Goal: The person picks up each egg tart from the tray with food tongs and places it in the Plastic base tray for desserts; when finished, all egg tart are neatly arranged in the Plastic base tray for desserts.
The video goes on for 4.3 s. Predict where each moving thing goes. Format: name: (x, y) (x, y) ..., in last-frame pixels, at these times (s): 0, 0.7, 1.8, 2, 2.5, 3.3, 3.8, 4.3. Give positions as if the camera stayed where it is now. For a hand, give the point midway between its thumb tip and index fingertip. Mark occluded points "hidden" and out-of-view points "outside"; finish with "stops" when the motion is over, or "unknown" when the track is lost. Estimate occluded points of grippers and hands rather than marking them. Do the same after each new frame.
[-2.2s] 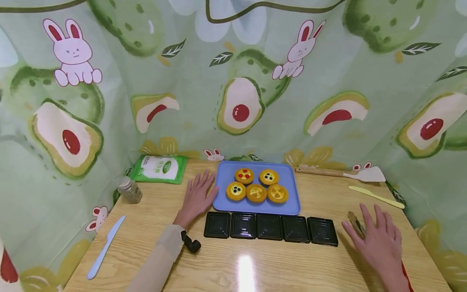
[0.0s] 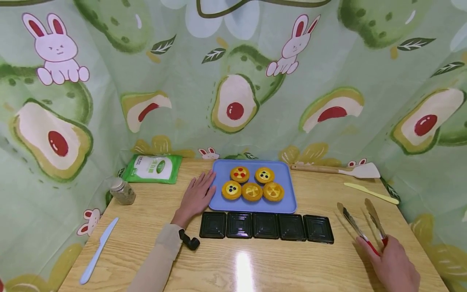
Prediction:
metal tongs with red handles: (372, 238) (340, 222) (299, 203) stops
right hand: (368, 238) (336, 221) (300, 206) (298, 206) (297, 209) stops

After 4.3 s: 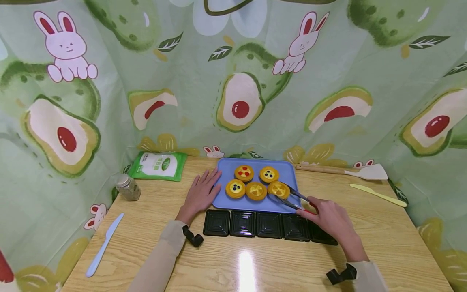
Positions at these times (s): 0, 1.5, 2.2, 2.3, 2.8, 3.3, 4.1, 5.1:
metal tongs with red handles: (304, 205) (282, 208) (261, 209) (258, 212) (246, 226) (246, 226) (251, 220) (270, 202)
egg tart with yellow fruit pieces: (278, 190) (256, 195) (233, 200) (230, 202) (216, 219) stops
right hand: (304, 210) (286, 215) (264, 215) (259, 215) (246, 225) (246, 226) (247, 217) (271, 207)

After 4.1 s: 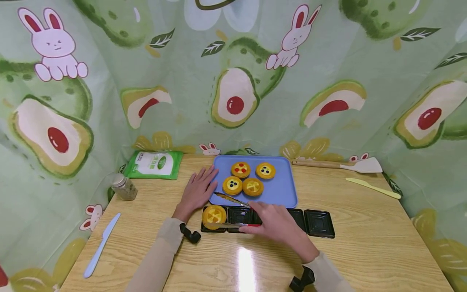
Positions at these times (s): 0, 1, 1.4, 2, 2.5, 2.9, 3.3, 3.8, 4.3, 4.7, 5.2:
metal tongs with red handles: (247, 217) (266, 198) (276, 195) (276, 197) (275, 198) (275, 197) (275, 197) (277, 197) (277, 197) (277, 196) (274, 202)
right hand: (244, 214) (267, 203) (276, 200) (278, 202) (276, 203) (276, 203) (277, 203) (278, 202) (279, 202) (279, 201) (274, 206)

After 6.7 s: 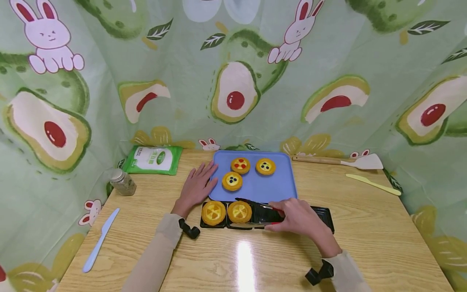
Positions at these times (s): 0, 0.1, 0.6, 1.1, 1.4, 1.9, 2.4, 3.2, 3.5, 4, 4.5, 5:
metal tongs with red handles: (268, 217) (268, 216) (271, 207) (273, 198) (281, 190) (289, 183) (287, 179) (285, 178) (285, 178) (285, 179) (287, 181) (291, 187)
right hand: (270, 220) (269, 219) (272, 213) (273, 202) (280, 193) (290, 188) (286, 178) (284, 179) (284, 181) (285, 183) (287, 186) (292, 193)

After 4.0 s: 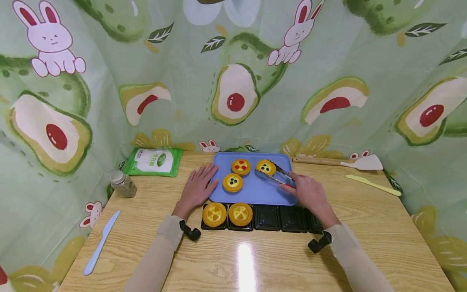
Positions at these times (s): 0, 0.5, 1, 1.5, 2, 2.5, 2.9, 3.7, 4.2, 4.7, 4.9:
metal tongs with red handles: (285, 180) (287, 182) (291, 188) (295, 203) (295, 225) (294, 227) (294, 225) (277, 204) (272, 198) stops
egg tart with three blueberries: (266, 168) (266, 169) (270, 174) (270, 188) (270, 210) (268, 214) stops
right hand: (285, 184) (287, 187) (292, 194) (294, 206) (294, 221) (292, 226) (292, 223) (280, 210) (275, 204) stops

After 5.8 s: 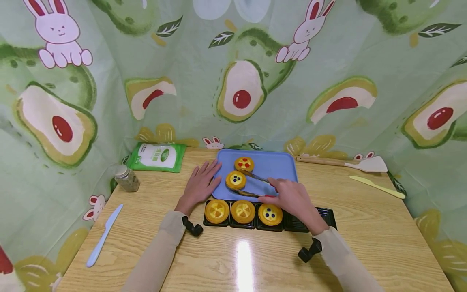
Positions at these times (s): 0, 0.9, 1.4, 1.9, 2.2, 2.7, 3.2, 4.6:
metal tongs with red handles: (264, 188) (260, 186) (261, 187) (263, 188) (266, 189) (271, 190) (276, 190) (293, 196)
egg tart with three blueberries: (236, 180) (236, 180) (237, 181) (239, 181) (242, 180) (245, 180) (250, 180) (266, 183)
right hand: (266, 195) (263, 193) (264, 193) (267, 195) (270, 195) (274, 195) (280, 197) (295, 203)

